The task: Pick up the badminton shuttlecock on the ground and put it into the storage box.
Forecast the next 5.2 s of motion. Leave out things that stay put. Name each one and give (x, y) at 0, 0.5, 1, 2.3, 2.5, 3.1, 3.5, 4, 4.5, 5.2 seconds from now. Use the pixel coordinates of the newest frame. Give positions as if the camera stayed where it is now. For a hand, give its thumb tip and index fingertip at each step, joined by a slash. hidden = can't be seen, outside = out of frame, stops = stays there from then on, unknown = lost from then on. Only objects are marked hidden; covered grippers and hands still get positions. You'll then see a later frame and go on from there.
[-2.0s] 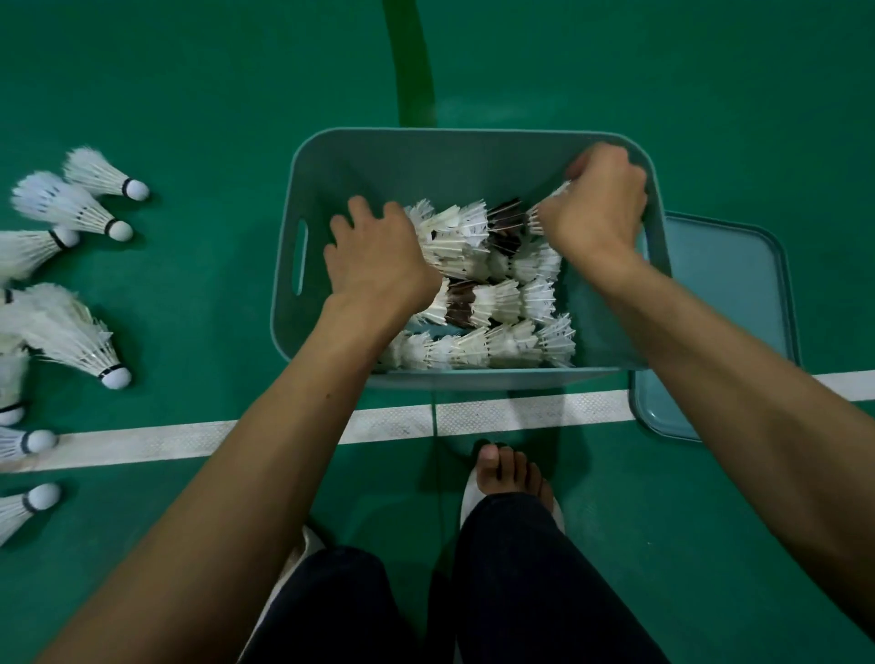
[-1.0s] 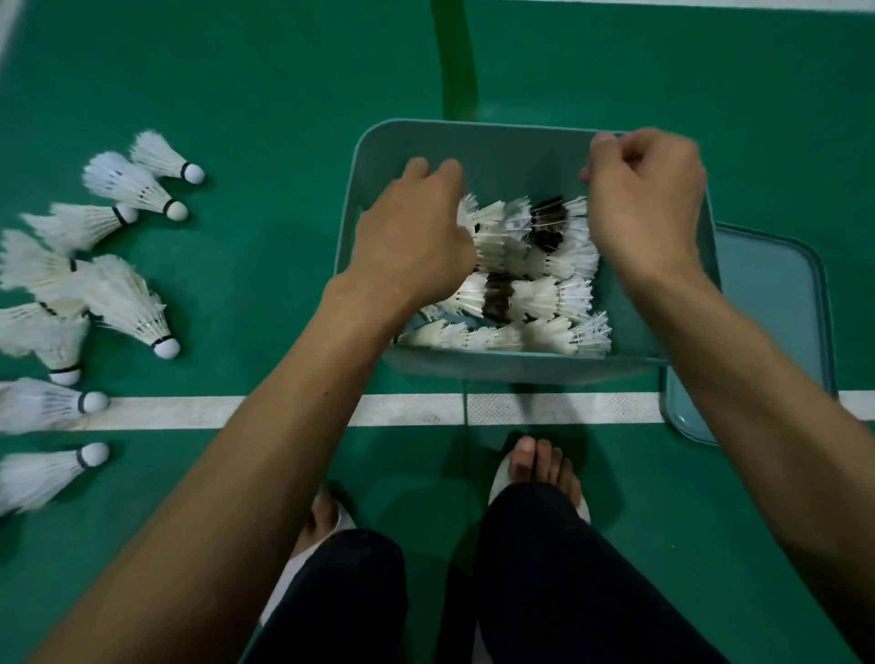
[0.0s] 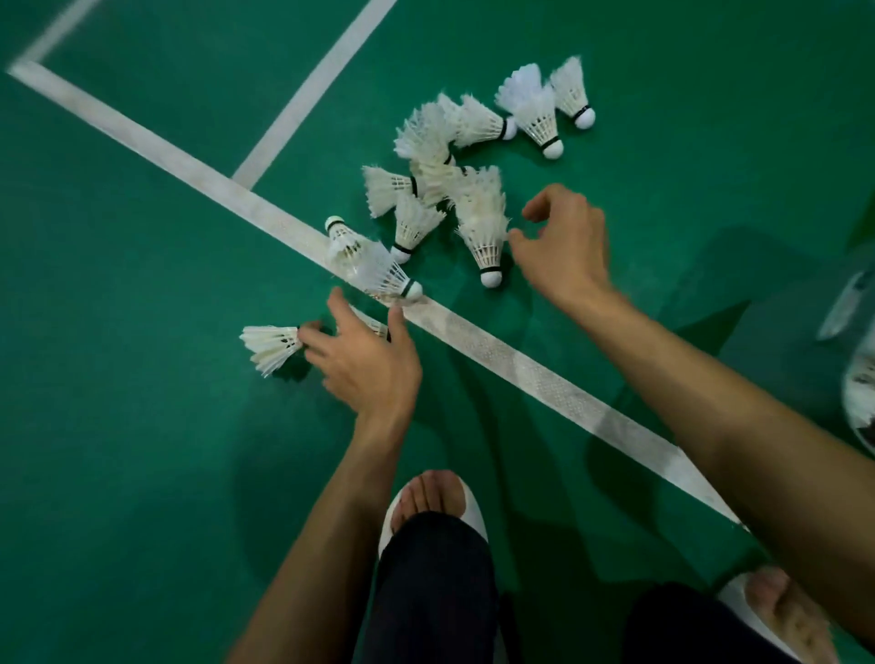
white feather shuttlecock: (366, 323) (433, 335) (510, 349) outside outside outside (874, 384) outside outside (866, 371)
white feather shuttlecock: (485, 246) (490, 265) (520, 291) outside outside outside outside outside stops
frayed white shuttlecock: (477, 192) (487, 207) (512, 232) (526, 294) stops
left hand: (396, 307)/(343, 297) (481, 310)/(465, 286) (542, 316)/(504, 277) outside outside outside outside outside outside outside
right hand: (512, 230)/(525, 216) (479, 256)/(522, 220) (523, 236)/(551, 275) outside outside outside outside outside outside outside

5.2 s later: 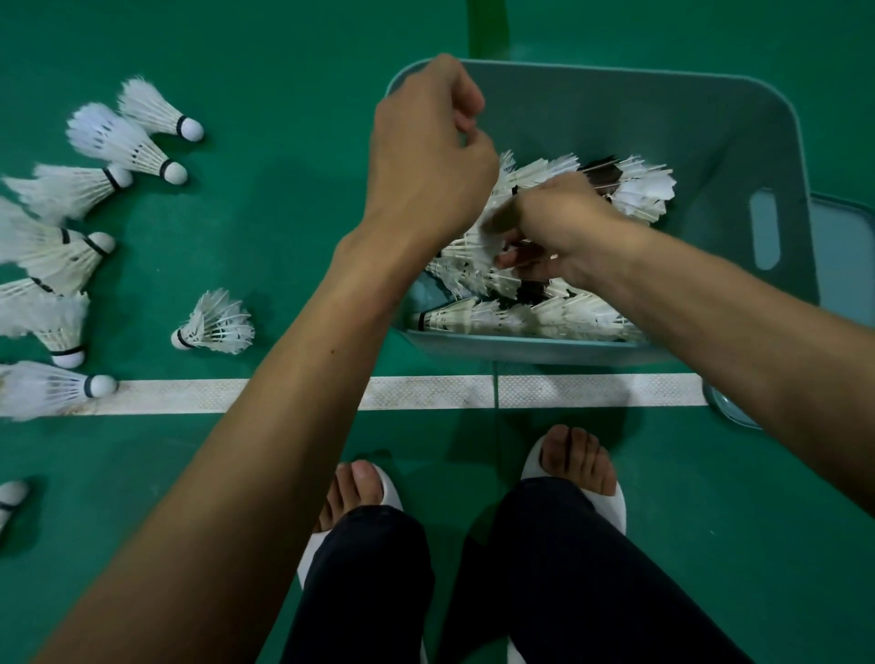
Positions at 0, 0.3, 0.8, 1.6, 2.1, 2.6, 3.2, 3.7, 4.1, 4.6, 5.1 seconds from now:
bluish-white shuttlecock: (52, 390) (52, 390) (52, 390) (52, 390) (52, 390) (52, 390) (52, 390) (52, 390) (37, 382) (145, 420) (123, 369)
left hand: (458, 136)/(474, 116) (451, 204)/(462, 186) (455, 215)/(457, 223) (441, 238)/(452, 237) (451, 237)/(460, 217) (462, 253)/(470, 214) (464, 199)/(482, 152) (178, 390)/(153, 362) (25, 353)/outside (49, 391)/(41, 376) (134, 389)/(80, 376)
right hand: (492, 230)/(489, 232) (491, 233)/(479, 236) (507, 214)/(511, 220) (512, 211)/(521, 229) (489, 235)/(490, 235) (491, 226)/(491, 222) (543, 197)/(558, 216) (136, 277)/(157, 284) (179, 331)/(199, 296) (186, 324)/(191, 288) (204, 327)/(207, 289)

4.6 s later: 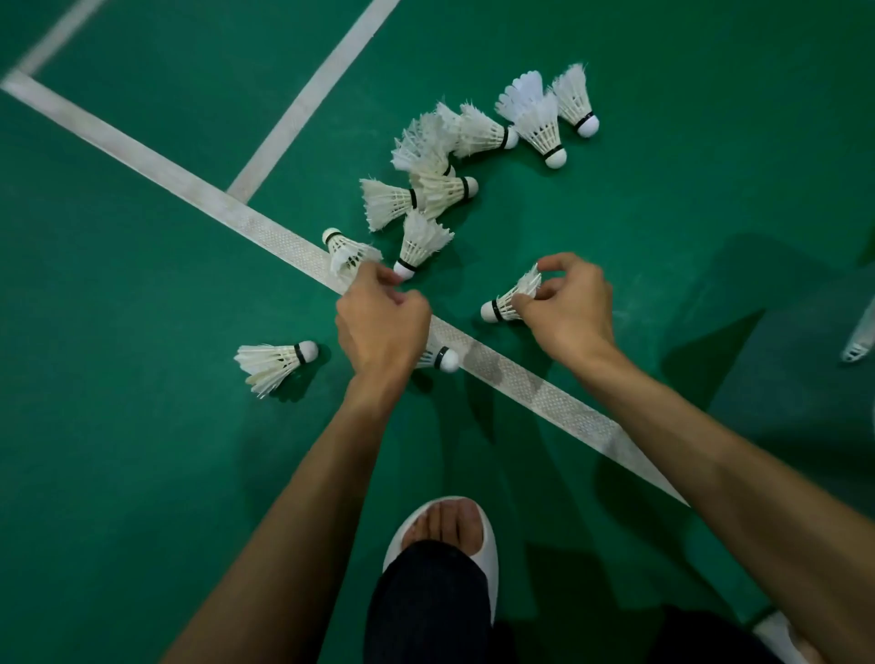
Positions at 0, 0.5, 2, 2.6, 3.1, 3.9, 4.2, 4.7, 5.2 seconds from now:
frayed white shuttlecock: (514, 301) (529, 312) outside outside outside outside outside outside outside
bluish-white shuttlecock: (432, 356) (433, 302) outside outside outside outside outside outside outside
left hand: (401, 297)/(399, 281) (445, 328)/(417, 294) outside outside outside outside outside outside outside
right hand: (517, 298)/(534, 269) (539, 311)/(554, 279) outside outside outside outside outside outside outside

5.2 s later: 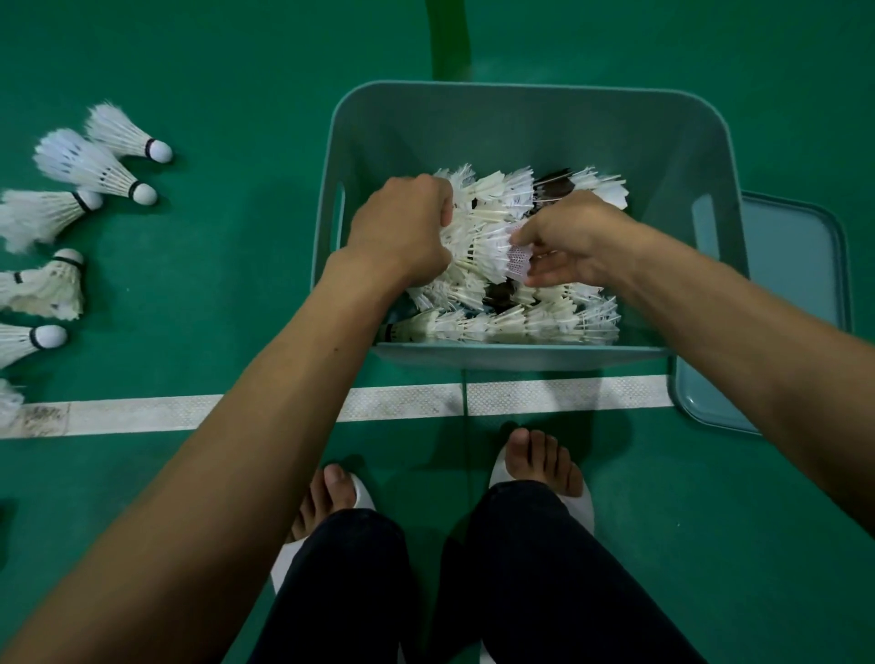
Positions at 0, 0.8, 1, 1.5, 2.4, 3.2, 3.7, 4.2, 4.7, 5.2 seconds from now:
white feather shuttlecock: (22, 342) (22, 342) (22, 342) (22, 342) hidden (197, 168) (615, 256) (534, 241) (539, 255) (539, 255)
white feather shuttlecock: outside outside outside outside outside (136, 196) (475, 193) (487, 233) (464, 202) (622, 174)
white feather shuttlecock: outside outside outside outside outside (19, 174) (431, 170) (440, 180) (418, 171) (498, 169)
left hand: (436, 248)/(446, 222) (340, 230)/(337, 216) (192, 289)/(190, 277) (6, 399)/outside outside (129, 188)/(103, 191) (504, 210)/(464, 213) (503, 218)/(470, 207) (497, 189)/(448, 193) (535, 162)/(515, 193)
right hand: (513, 243)/(516, 243) (469, 170)/(469, 203) (240, 170)/(278, 214) (130, 371)/(140, 374) (26, 347)/(18, 344) (134, 65)/(200, 74) (665, 230)/(668, 245) (552, 238)/(566, 222) (566, 198)/(585, 226) (663, 173)/(660, 199)

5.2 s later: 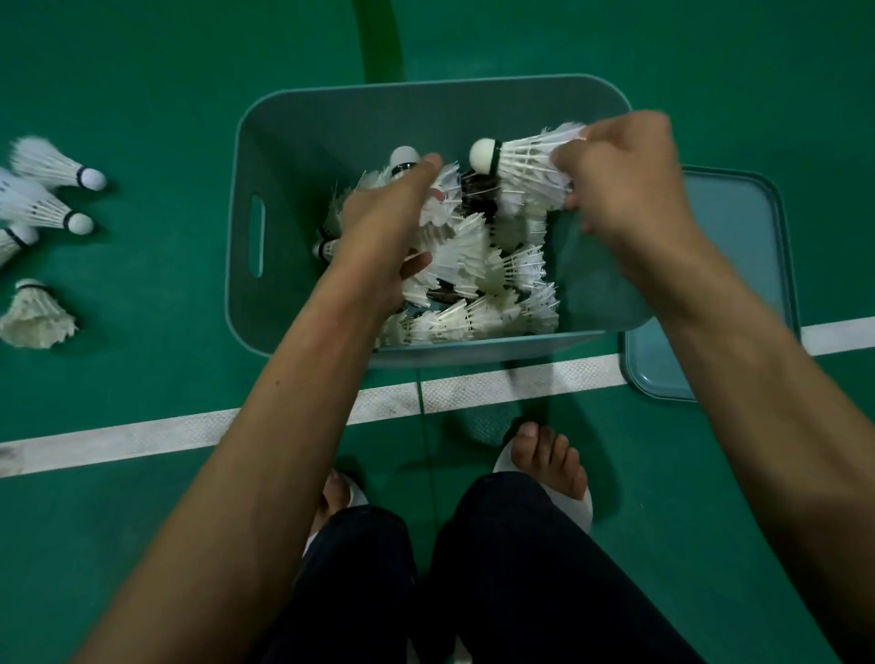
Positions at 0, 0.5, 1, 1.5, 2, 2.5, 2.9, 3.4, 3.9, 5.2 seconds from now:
white feather shuttlecock: (529, 162) (509, 239) (493, 243) (490, 244) (490, 244) (490, 244) (490, 244) (490, 244) (490, 244) hidden
white feather shuttlecock: (406, 168) (388, 168) (439, 200) (482, 178) (540, 227) (519, 224) (513, 230) (518, 237) (514, 247) hidden
cream feather shuttlecock: (36, 316) (36, 316) (36, 316) (36, 316) (36, 316) (36, 316) (36, 316) (36, 316) (36, 316) (61, 306)
left hand: (441, 158)/(432, 190) (415, 176)/(410, 189) (433, 197)/(421, 198) (472, 199)/(453, 174) (344, 237)/(354, 205) (366, 244)/(374, 225) (352, 252)/(372, 226) (376, 266)/(371, 225) (389, 244)/(351, 163) (30, 312)/outside
right hand: (566, 157)/(568, 184) (548, 230)/(545, 247) (513, 229)/(512, 232) (480, 162)/(488, 184) (564, 202)/(578, 201) (527, 222)/(531, 213) (536, 228)/(542, 229) (551, 223)/(561, 216) (475, 197)/(534, 203) (9, 229)/outside

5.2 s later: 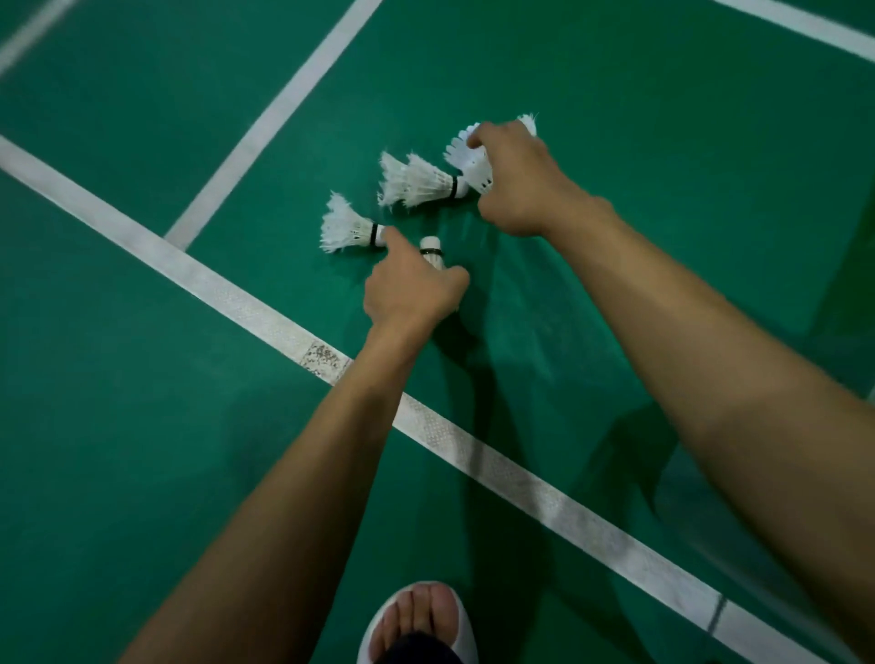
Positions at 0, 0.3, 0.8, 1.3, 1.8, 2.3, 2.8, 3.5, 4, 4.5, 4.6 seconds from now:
bluish-white shuttlecock: (469, 153) (477, 189) (519, 277) (600, 359) (847, 452) outside (784, 539) (799, 550) stops
white feather shuttlecock: hidden hidden (522, 325) (565, 415) (611, 511) hidden hidden hidden hidden hidden hidden
cream feather shuttlecock: (432, 257) (444, 275) (468, 309) (498, 351) (635, 415) outside outside outside outside outside outside
white feather shuttlecock: (350, 227) (358, 207) (382, 264) (492, 270) (632, 294) outside outside outside (844, 566) (746, 505) (741, 501)
left hand: (449, 274)/(405, 244) (377, 217)/(347, 192) (397, 277)/(388, 278) (542, 303)/(524, 316) (728, 351)/(687, 381) outside outside outside outside outside outside
right hand: (498, 204)/(481, 155) (495, 227)/(492, 196) (511, 306)/(541, 282) (587, 388)/(626, 300) (845, 407)/(836, 444) outside (802, 528)/(803, 525) outside outside (856, 574)/(836, 559) (845, 572)/(828, 559)

